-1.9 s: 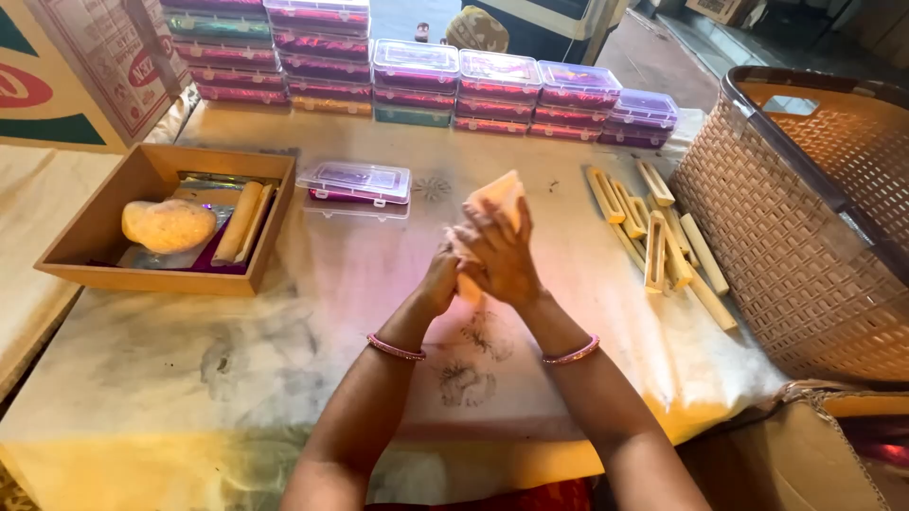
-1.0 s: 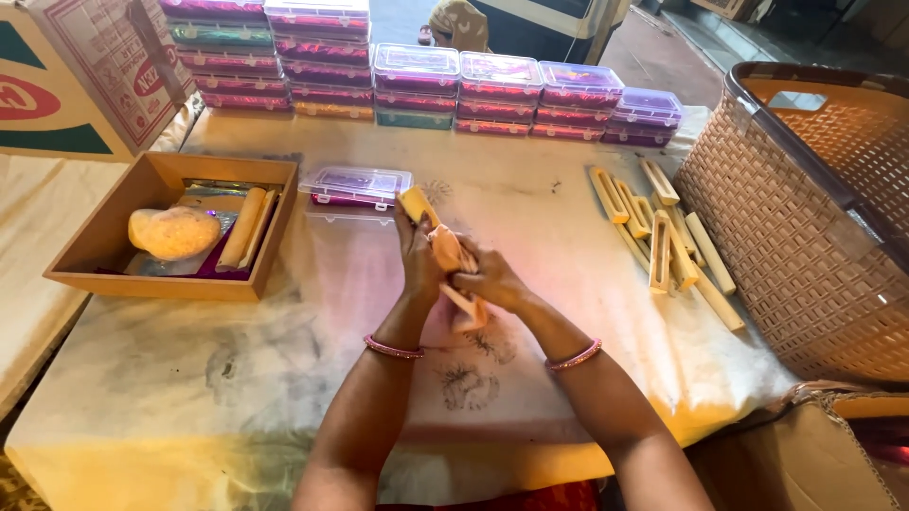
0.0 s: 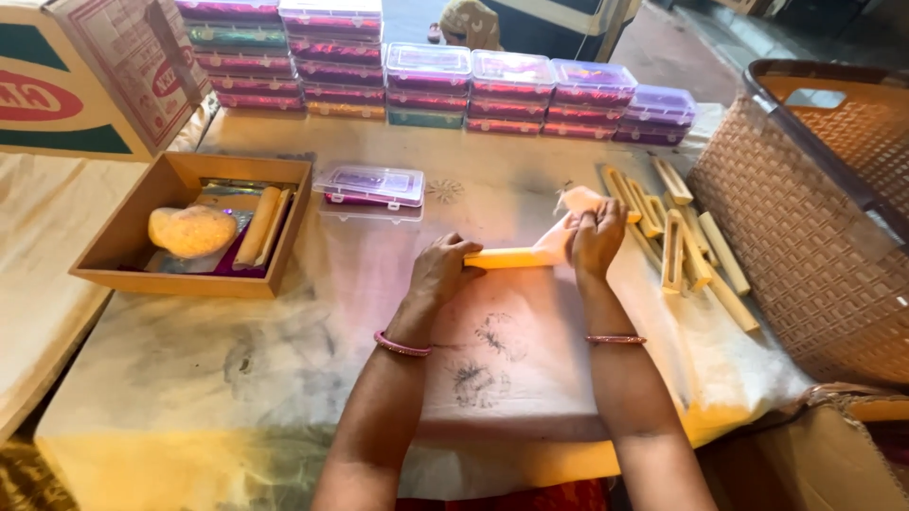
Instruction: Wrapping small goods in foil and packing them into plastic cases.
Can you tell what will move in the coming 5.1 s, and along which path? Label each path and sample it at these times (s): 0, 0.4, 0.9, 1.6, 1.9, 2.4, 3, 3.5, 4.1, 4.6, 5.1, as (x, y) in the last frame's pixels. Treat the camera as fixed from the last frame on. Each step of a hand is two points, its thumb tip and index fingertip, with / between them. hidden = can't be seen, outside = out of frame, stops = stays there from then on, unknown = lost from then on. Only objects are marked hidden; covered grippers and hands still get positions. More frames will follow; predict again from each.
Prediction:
pale pink cloth: (571, 224) (484, 245) (533, 233) (539, 238) (523, 253) (526, 203) (539, 207) (528, 228) (541, 237) (481, 237) (521, 233)
left hand: (482, 274)/(479, 248) (455, 252)/(448, 203) (478, 269)/(462, 205) (482, 268)/(473, 246) (494, 270)/(480, 245) (502, 255)/(504, 230) (506, 249)/(512, 230) (493, 266)/(490, 233) (476, 265)/(467, 245) (487, 274)/(471, 247) (481, 265)/(470, 247)
right hand: (592, 209)/(596, 207) (454, 266)/(457, 235) (526, 228)/(539, 210) (519, 223)/(529, 222) (519, 225)/(529, 231) (531, 208)/(540, 185) (519, 224)/(522, 216) (546, 200)/(544, 197) (529, 241)/(530, 227) (468, 250)/(472, 224) (506, 229)/(517, 206)

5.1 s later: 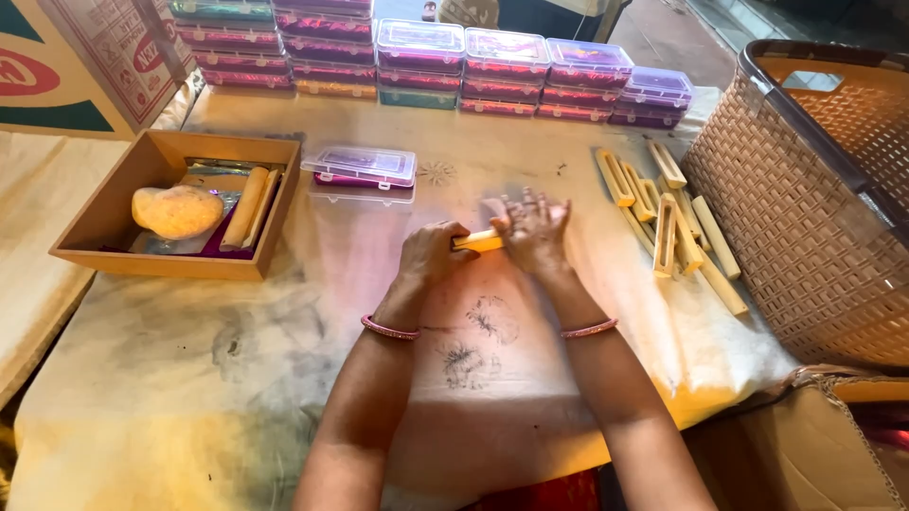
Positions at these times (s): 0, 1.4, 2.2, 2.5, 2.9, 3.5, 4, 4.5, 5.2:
pair of pale wooden sticks: (491, 240) (491, 238) (446, 194) (499, 223) (436, 202) (480, 242) (481, 234) (489, 231) (491, 232)
pale pink cloth: (517, 220) (530, 232) (448, 214) (512, 171) (462, 242) (498, 223) (512, 213) (455, 225) (478, 221)
left hand: (476, 254)/(465, 235) (461, 250)/(458, 231) (432, 200)/(456, 197) (495, 223)/(501, 202) (436, 202)/(406, 175) (469, 248)/(462, 230) (458, 249)/(451, 226) (447, 235)/(438, 215) (463, 252)/(445, 188)
right hand: (503, 217)/(513, 193) (514, 249)/(505, 220) (437, 275)/(436, 219) (501, 206)/(516, 164) (451, 246)/(451, 206) (488, 231)/(486, 213) (498, 225)/(490, 207) (462, 251)/(452, 222) (475, 247)/(470, 238)

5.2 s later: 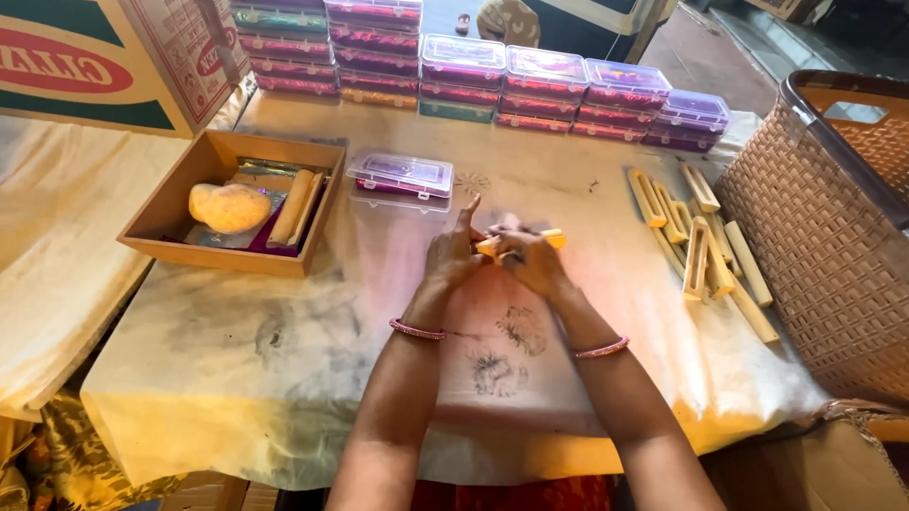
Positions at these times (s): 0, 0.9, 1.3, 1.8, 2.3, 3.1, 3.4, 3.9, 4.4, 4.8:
pair of pale wooden sticks: (520, 243) (517, 242) (522, 245) (501, 204) (542, 235) (529, 248) (498, 260) (500, 248) stops
pale pink cloth: (508, 231) (554, 234) (543, 249) (492, 216) (564, 226) (555, 230) (564, 231) stops
yellow rounded sponge: (229, 206) (229, 206) (229, 206) (229, 206) (229, 206) (229, 206) (229, 206) (235, 202) (205, 166) (186, 161)
pair of tan wooden sticks: (295, 209) (295, 209) (295, 209) (295, 209) (295, 209) (295, 209) (295, 209) (295, 209) (270, 192) (228, 179)
left hand: (491, 261)/(476, 197) (494, 261)/(502, 220) (512, 258)/(511, 232) (493, 224)/(509, 214) (523, 251)/(517, 233) (510, 269)/(504, 245) (424, 197)/(426, 176) (259, 225)/(239, 173) (236, 174)/(175, 150) (210, 164)/(134, 147)
right hand: (503, 256)/(499, 247) (533, 256)/(538, 218) (528, 255)/(525, 228) (477, 275)/(471, 234) (577, 203)/(576, 204) (559, 208)/(566, 194) (514, 240)/(514, 236) (453, 263)/(458, 247) (296, 214)/(297, 196) (277, 222)/(248, 219)

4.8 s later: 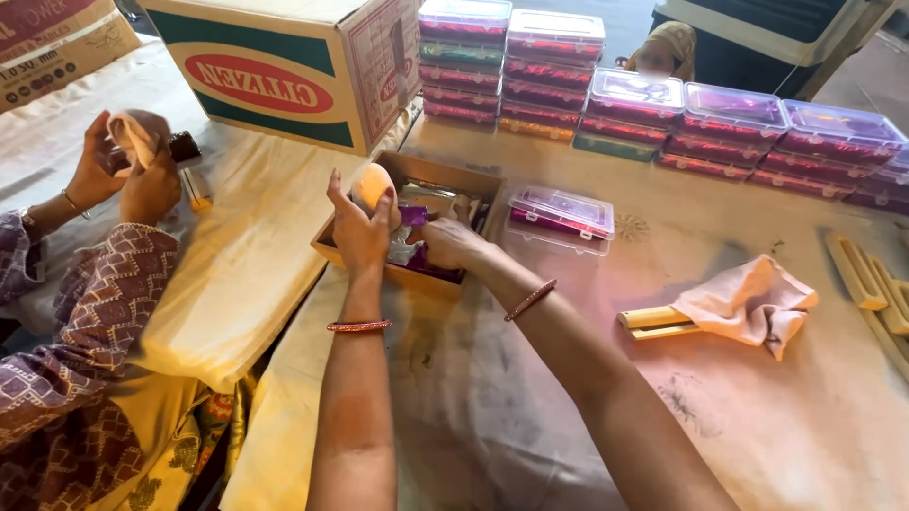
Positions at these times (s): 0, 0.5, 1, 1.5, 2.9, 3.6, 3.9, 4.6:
yellow rounded sponge: (374, 189) (386, 197) (394, 207) (401, 216) (394, 220) stops
purple and silver foil sheet: (409, 236) (415, 235) (423, 238) (428, 238) (474, 227) (459, 239) (469, 235) (593, 253)
purple and silver foil sheet: hidden hidden hidden hidden (461, 259) (444, 264) (444, 259) (456, 237)
left hand: (391, 193)/(335, 171) (400, 193)/(337, 165) (415, 213)/(347, 165) (423, 220)/(370, 174) (433, 246)/(444, 230) (422, 244)/(431, 224) (427, 241)/(430, 229) (427, 239)/(434, 209)
right hand: (431, 251)/(406, 244) (432, 263)/(427, 257) (439, 247)/(438, 242) (448, 235)/(443, 237) (501, 249)/(505, 244) (496, 240)/(495, 236) (518, 230)/(517, 230) (674, 309)/(683, 302)

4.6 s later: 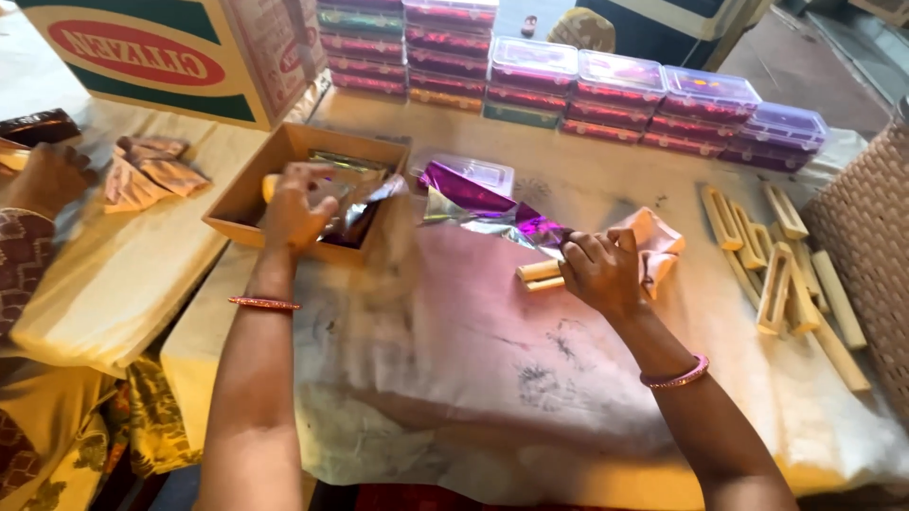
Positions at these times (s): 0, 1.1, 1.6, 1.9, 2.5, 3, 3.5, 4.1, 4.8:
pair of pale wooden sticks: (560, 271) (569, 265) (581, 262) (576, 263) (615, 257) (611, 237) (598, 262) (621, 261) (593, 231)
pale pink cloth: (650, 247) (682, 245) (570, 261) (668, 248) (747, 282) stops
purple and silver foil sheet: (486, 209) (466, 214) (467, 214) (470, 217) (466, 229) (538, 223) (555, 225) (573, 236) (556, 250)
purple and silver foil sheet: (361, 204) (396, 189) stops
left hand: (338, 209)/(342, 180) (522, 245)/(526, 236) (548, 280)/(541, 257) (549, 283)/(542, 260) (562, 271)/(542, 267) (581, 318)/(573, 306) (581, 326)/(582, 312) (566, 285)/(557, 257) (557, 277)/(543, 259)
right hand: (563, 256)/(569, 247) (641, 253)/(661, 231) (557, 272)/(556, 251) (631, 242)/(644, 230) (617, 269)/(626, 250) (616, 254)/(608, 233) (601, 269)/(593, 255) (623, 267)/(628, 250) (587, 249)/(593, 232)

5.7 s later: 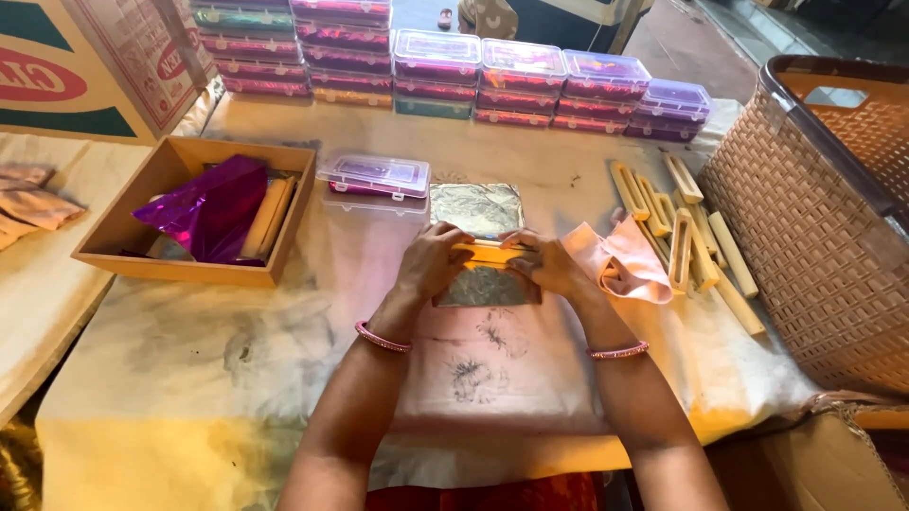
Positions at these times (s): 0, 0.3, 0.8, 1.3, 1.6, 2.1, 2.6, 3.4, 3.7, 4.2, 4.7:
left hand: (470, 255)/(471, 240) (469, 259)/(471, 242) (469, 259)/(470, 245) (484, 269)/(475, 258) (475, 270)/(468, 256) (470, 266)/(467, 245) (474, 287)/(472, 274) (476, 291)/(478, 285) (473, 289)/(477, 284) (474, 302)/(474, 290) (471, 296)/(470, 288)
right hand: (510, 264)/(504, 250) (508, 261)/(515, 247) (515, 308)/(518, 281) (519, 270)/(518, 262) (512, 267)/(519, 245) (514, 269)/(519, 221) (513, 260)/(514, 260) (512, 266)/(507, 256) (512, 274)/(508, 253) (500, 274)/(506, 251) (507, 278)/(507, 261)

